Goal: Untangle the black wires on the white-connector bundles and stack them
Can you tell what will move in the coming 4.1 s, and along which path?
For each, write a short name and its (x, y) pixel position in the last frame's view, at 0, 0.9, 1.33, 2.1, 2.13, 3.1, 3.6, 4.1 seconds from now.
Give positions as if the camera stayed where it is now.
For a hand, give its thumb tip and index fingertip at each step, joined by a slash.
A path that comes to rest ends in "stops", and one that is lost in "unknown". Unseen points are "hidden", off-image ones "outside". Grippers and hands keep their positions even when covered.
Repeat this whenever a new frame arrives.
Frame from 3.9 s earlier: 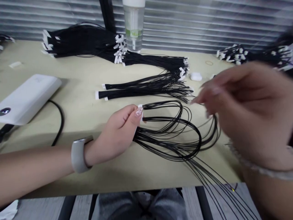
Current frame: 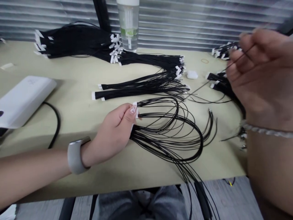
black wire bundle with white connectors: (161, 132) (162, 137) (162, 137) (163, 140) (163, 140) (160, 129) (161, 133) (161, 134)
left hand: (137, 106)/(135, 121) (140, 111)/(138, 125) (141, 111)/(138, 127) (144, 115)/(137, 128) (144, 115)/(137, 128) (132, 104)/(133, 119) (138, 107)/(136, 123) (138, 108)/(136, 124)
right hand: (251, 50)/(244, 40) (160, 111)/(159, 114) (159, 113)/(159, 115) (156, 115)/(157, 116) (157, 115)/(157, 117) unknown

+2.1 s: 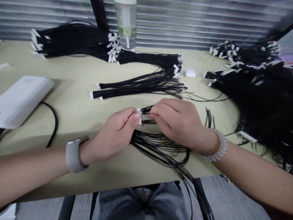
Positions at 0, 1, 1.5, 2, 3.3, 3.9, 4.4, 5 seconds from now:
black wire bundle with white connectors: (160, 138) (157, 127) (159, 131) (159, 131) (160, 137) (159, 135) (155, 126) (156, 129)
left hand: (142, 113)/(134, 127) (129, 103)/(131, 117) (135, 106)/(133, 121) (135, 107)/(133, 122) (141, 113)/(134, 128) (133, 108)/(133, 121) (126, 102)/(130, 115) (132, 105)/(131, 118)

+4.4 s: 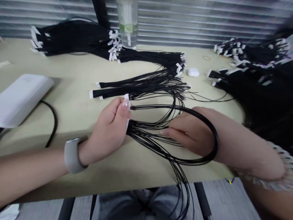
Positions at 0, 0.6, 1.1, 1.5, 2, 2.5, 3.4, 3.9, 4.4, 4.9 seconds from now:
black wire bundle with white connectors: (157, 127) (157, 131) (157, 130) (159, 130) (159, 133) (160, 134) (162, 137) (157, 127) stops
left hand: (127, 102)/(130, 115) (132, 105)/(131, 119) (133, 105)/(132, 118) (134, 105)/(133, 119) (134, 105)/(133, 122) (136, 106)/(134, 123) (138, 109)/(134, 124) (131, 99)/(132, 115) (133, 102)/(132, 117) (133, 104)/(133, 119)
right hand: (167, 130)/(181, 137) (148, 134)/(156, 140) (160, 129)/(164, 136) (262, 46)/(251, 24) (163, 114)/(162, 116) (164, 114)/(163, 117) (165, 123)/(180, 105) (155, 135)/(158, 140) (151, 133)/(156, 139) (165, 131)/(170, 139)

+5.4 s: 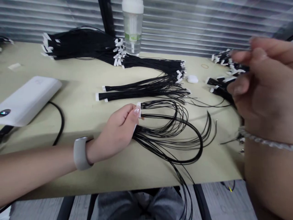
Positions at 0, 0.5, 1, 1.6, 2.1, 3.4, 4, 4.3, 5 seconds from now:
black wire bundle with white connectors: (163, 133) (164, 135) (163, 137) (164, 138) (165, 139) (160, 129) (160, 132) stops
left hand: (139, 108)/(137, 122) (141, 112)/(137, 126) (143, 114)/(137, 128) (144, 115)/(137, 128) (145, 116)/(138, 129) (134, 105)/(135, 119) (137, 109)/(137, 122) (137, 109)/(137, 121) (138, 111)/(136, 125)
right hand: (249, 59)/(242, 45) (171, 112)/(170, 117) (166, 115)/(165, 119) (167, 118)/(166, 121) (166, 118)/(164, 121) unknown

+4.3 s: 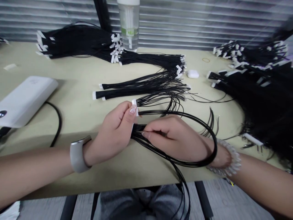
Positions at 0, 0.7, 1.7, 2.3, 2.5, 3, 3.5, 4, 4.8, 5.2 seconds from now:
black wire bundle with white connectors: (159, 130) (160, 132) (161, 132) (162, 139) (162, 139) (163, 143) (163, 142) (160, 126) (161, 131) (162, 132)
left hand: (135, 106)/(135, 119) (136, 108)/(133, 123) (137, 108)/(135, 123) (140, 112)/(137, 127) (141, 113)/(137, 128) (144, 117)/(138, 130) (144, 115)/(139, 129) (131, 102)/(133, 116) (138, 106)/(136, 122) (138, 108)/(135, 122)
right hand: (147, 133)/(160, 142) (151, 138)/(151, 144) (173, 104)/(172, 104) (157, 117)/(158, 119) (157, 119)/(158, 121) (156, 122)/(160, 126) (155, 118)/(156, 121) (181, 116)/(204, 121) (148, 138)/(155, 144) (189, 109)/(190, 113)

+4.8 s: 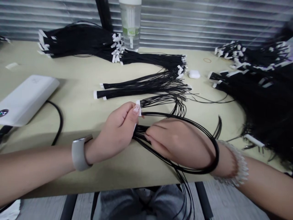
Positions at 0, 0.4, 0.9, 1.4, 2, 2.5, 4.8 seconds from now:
black wire bundle with white connectors: (163, 131) (163, 132) (164, 135) (164, 136) (164, 137) (165, 138) (165, 135)
left hand: (139, 106)/(137, 121) (139, 107)/(137, 122) (141, 110)/(137, 125) (142, 112)/(137, 127) (144, 112)/(138, 127) (144, 113)/(138, 127) (140, 111)/(137, 126)
right hand: (149, 138)/(156, 144) (191, 110)/(191, 113) (208, 79)/(215, 57) (170, 116)/(168, 120) (169, 117)/(165, 121) (167, 115)/(162, 118) unknown

